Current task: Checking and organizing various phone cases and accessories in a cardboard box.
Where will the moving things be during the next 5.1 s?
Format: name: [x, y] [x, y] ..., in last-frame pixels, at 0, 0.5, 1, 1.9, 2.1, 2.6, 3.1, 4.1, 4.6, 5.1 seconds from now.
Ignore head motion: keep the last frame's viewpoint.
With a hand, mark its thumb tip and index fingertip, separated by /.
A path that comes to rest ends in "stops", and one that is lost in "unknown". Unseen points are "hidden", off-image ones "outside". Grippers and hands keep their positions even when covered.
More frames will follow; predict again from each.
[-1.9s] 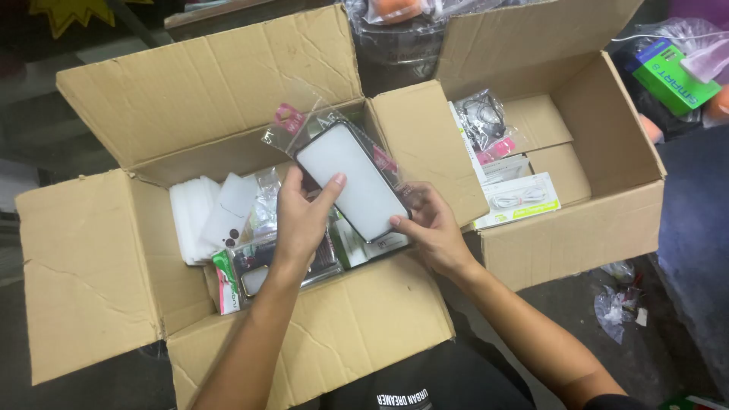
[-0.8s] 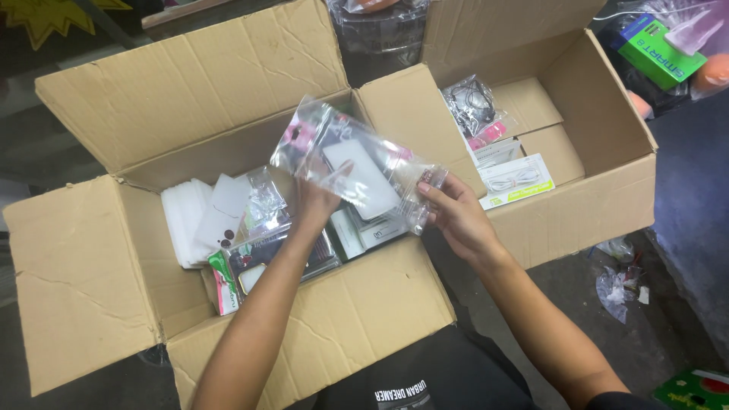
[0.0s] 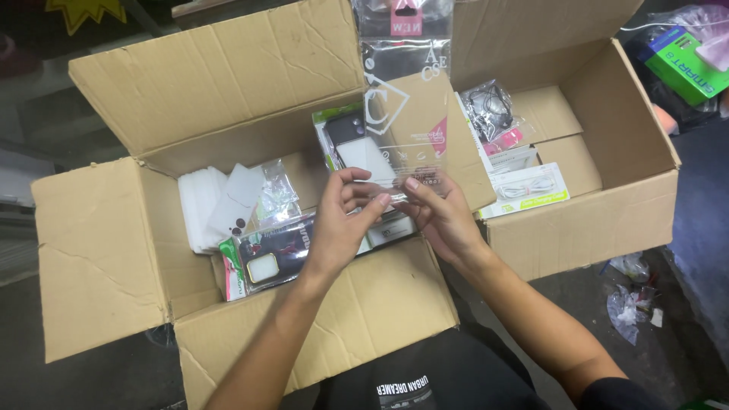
clear plastic sleeve with red NEW tag: [406, 102] [419, 121] [460, 160] [431, 184] [448, 173] [418, 165] [399, 170] [372, 193] [367, 192] [373, 179]
left hand: [386, 200]/[368, 176] [363, 199]/[349, 170] [372, 189]/[363, 177] [373, 194]/[367, 184] [366, 192]/[362, 188] [354, 187]/[352, 184] [359, 197]/[357, 193] [321, 197]/[325, 195] [323, 197]/[325, 196] [340, 193]/[336, 179]
right hand: [415, 183]/[410, 173] [411, 189]/[406, 178] [410, 185]/[403, 179] [425, 177]/[404, 176] [439, 167]/[405, 185] [437, 175]/[410, 217] [397, 214]/[419, 136] [381, 236]/[372, 137] [386, 216]/[370, 133] [391, 207]/[384, 116]

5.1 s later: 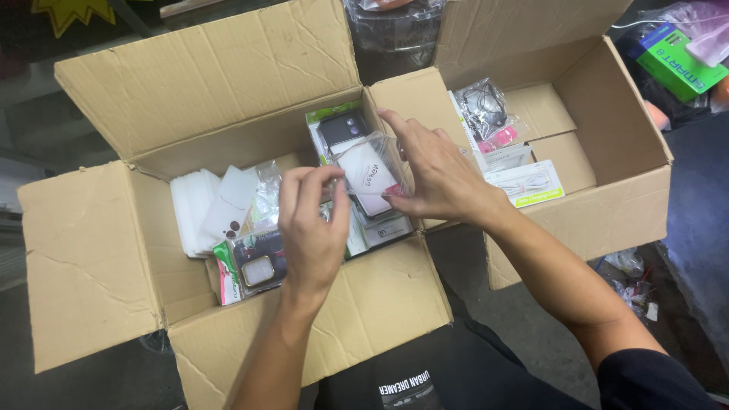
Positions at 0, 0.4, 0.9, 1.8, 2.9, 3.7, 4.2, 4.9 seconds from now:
purple dark-edged phone case with white insert: [367, 175] [367, 175] [367, 175] [367, 175] [367, 175] [367, 175] [367, 175] [258, 120]
clear plastic sleeve with red NEW tag: [374, 171] [379, 173] [365, 161] [364, 179] [384, 184] [396, 165] [405, 155] [391, 156]
left hand: [341, 185]/[337, 171] [366, 184]/[362, 178] [343, 179]/[340, 168] [356, 201]/[339, 164] [374, 184]/[377, 168] [337, 173]/[327, 173] [355, 180]/[329, 164] [270, 157]/[247, 132]
right hand: [391, 199]/[383, 107] [392, 201]/[388, 113] [388, 184]/[379, 123] [407, 204]/[375, 137] [412, 210]/[380, 151] [429, 196]/[413, 126] [436, 192]/[424, 119] [426, 196]/[413, 122]

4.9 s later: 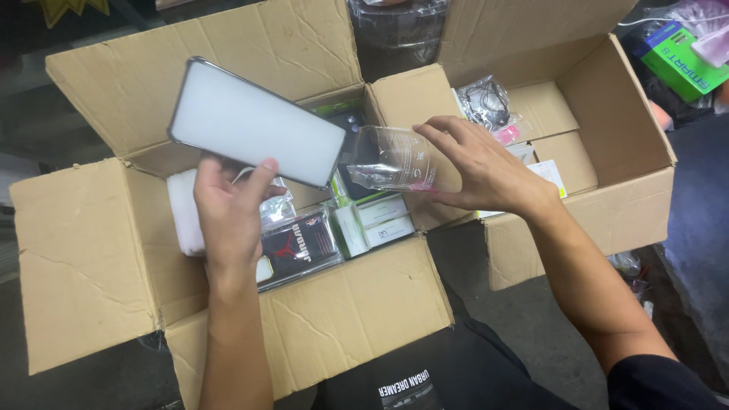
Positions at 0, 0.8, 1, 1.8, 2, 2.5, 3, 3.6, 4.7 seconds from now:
purple dark-edged phone case with white insert: [259, 123] [279, 136] [278, 134] [301, 147] [313, 151] [322, 151] [333, 151] [368, 159] [367, 217]
clear plastic sleeve with red NEW tag: [393, 159] [385, 166] [386, 166] [387, 169] [386, 168] [380, 167] [373, 165] [368, 160] [366, 221]
left hand: [270, 160]/[247, 135] [289, 167]/[267, 158] [292, 167]/[269, 153] [309, 175]/[293, 162] [326, 181]/[322, 176] [331, 188]/[321, 175] [287, 175]/[243, 148] [349, 188]/[337, 168] [331, 185]/[315, 152]
right hand: [427, 200]/[415, 125] [407, 204]/[398, 134] [411, 207]/[400, 133] [398, 211]/[396, 130] [384, 209]/[391, 126] [379, 205]/[383, 125] [368, 200]/[382, 124] [365, 200]/[383, 118] [371, 174]/[377, 151]

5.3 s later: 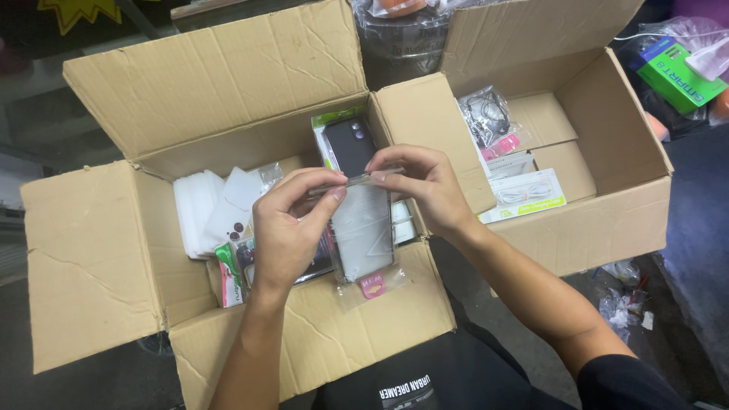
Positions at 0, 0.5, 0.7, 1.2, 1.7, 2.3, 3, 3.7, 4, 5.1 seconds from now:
purple dark-edged phone case with white insert: [362, 228] [366, 233] [366, 231] [367, 236] [369, 234] [369, 232] [360, 230] [330, 229] [306, 209] [266, 230]
clear plastic sleeve with red NEW tag: [364, 236] [369, 239] [368, 238] [371, 244] [372, 241] [372, 237] [360, 237] [325, 236] [302, 210] [257, 234]
left hand: [339, 192]/[341, 180] [333, 196]/[340, 180] [329, 196]/[338, 181] [325, 205]/[337, 193] [333, 220]/[333, 209] [354, 196]/[342, 177] [364, 202]/[339, 164] [349, 201]/[327, 168] [315, 210]/[301, 189] [312, 257]/[296, 202]
right hand: [379, 179]/[374, 169] [390, 179]/[374, 169] [390, 183]/[376, 175] [386, 195]/[371, 187] [375, 196]/[373, 186] [371, 197]/[370, 173] [375, 195]/[375, 174] [361, 190]/[355, 180] [344, 191]/[336, 174] [329, 216]/[325, 196]

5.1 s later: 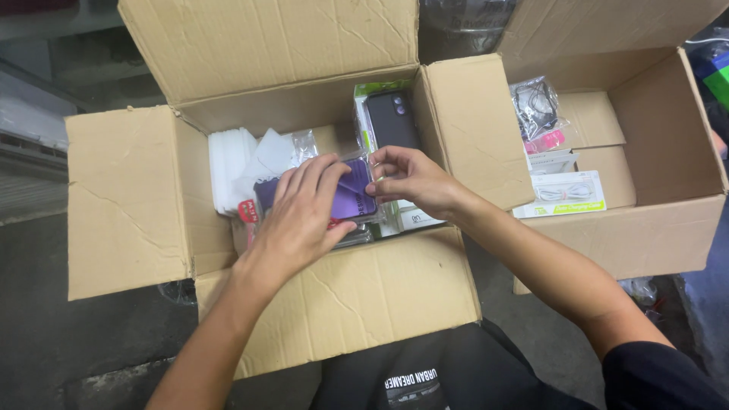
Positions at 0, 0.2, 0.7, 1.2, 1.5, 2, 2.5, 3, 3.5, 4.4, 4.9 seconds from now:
purple dark-edged phone case with white insert: [319, 192] [319, 189] [318, 208] [323, 215] [319, 220] [320, 218] [326, 214] stops
clear plastic sleeve with red NEW tag: [313, 195] [313, 192] [313, 209] [318, 216] [317, 221] [318, 219] [322, 214] stops
black phone case: [391, 123] [391, 123] [391, 123] [391, 123] [391, 123] [391, 123] [391, 123] [392, 125] [392, 131] [373, 123] [381, 137]
white insert sheet with camera print: [268, 159] [268, 159] [268, 159] [268, 159] [268, 159] [268, 159] [268, 159] [268, 159] [268, 159] [274, 142] [290, 157]
left hand: [351, 228]/[345, 170] [345, 230]/[343, 168] [331, 238]/[334, 190] [334, 230]/[341, 202] [333, 226]/[323, 191] [335, 228]/[330, 187] [298, 152]/[290, 136] [360, 156]/[355, 154] [374, 156]/[365, 155] [295, 144]/[288, 139] [272, 152]/[270, 143]
right hand: [371, 190]/[369, 170] [371, 189]/[369, 170] [378, 182]/[378, 161] [373, 202]/[364, 186] [354, 219]/[346, 177] [355, 218]/[341, 186] [376, 173]/[374, 151] [389, 155]/[379, 138] [399, 148]/[386, 133] [387, 144]/[387, 143] [393, 153]/[395, 153]

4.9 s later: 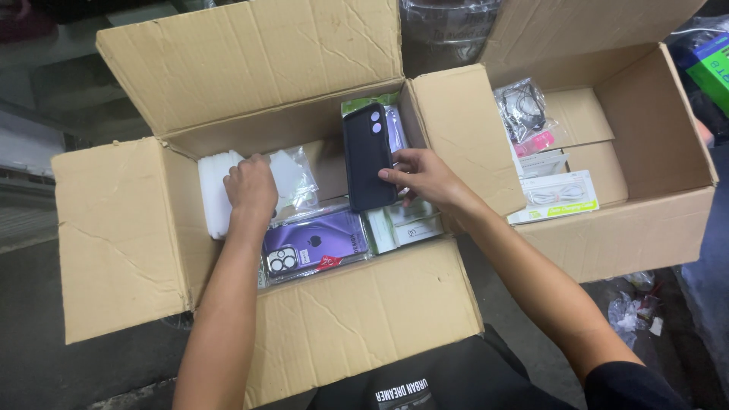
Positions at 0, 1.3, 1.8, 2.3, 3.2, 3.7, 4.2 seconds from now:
black phone case: [369, 157] [420, 155] [439, 139] [427, 161] [403, 160] [384, 153] [325, 192]
white insert sheet with camera print: [279, 180] [416, 128] [434, 154] [454, 154] [418, 155] [396, 148] [332, 188]
left hand: [261, 176]/[258, 167] [375, 151]/[335, 105] [384, 185]/[357, 171] [413, 212]/[430, 193] [385, 227]/[412, 193] [381, 195]/[360, 165] [320, 225]/[311, 206]
right hand: [382, 173]/[384, 173] [442, 176]/[425, 162] [456, 167]/[446, 159] [449, 184]/[431, 171] [423, 186]/[410, 176] [412, 181]/[399, 165] [430, 171]/[413, 158]

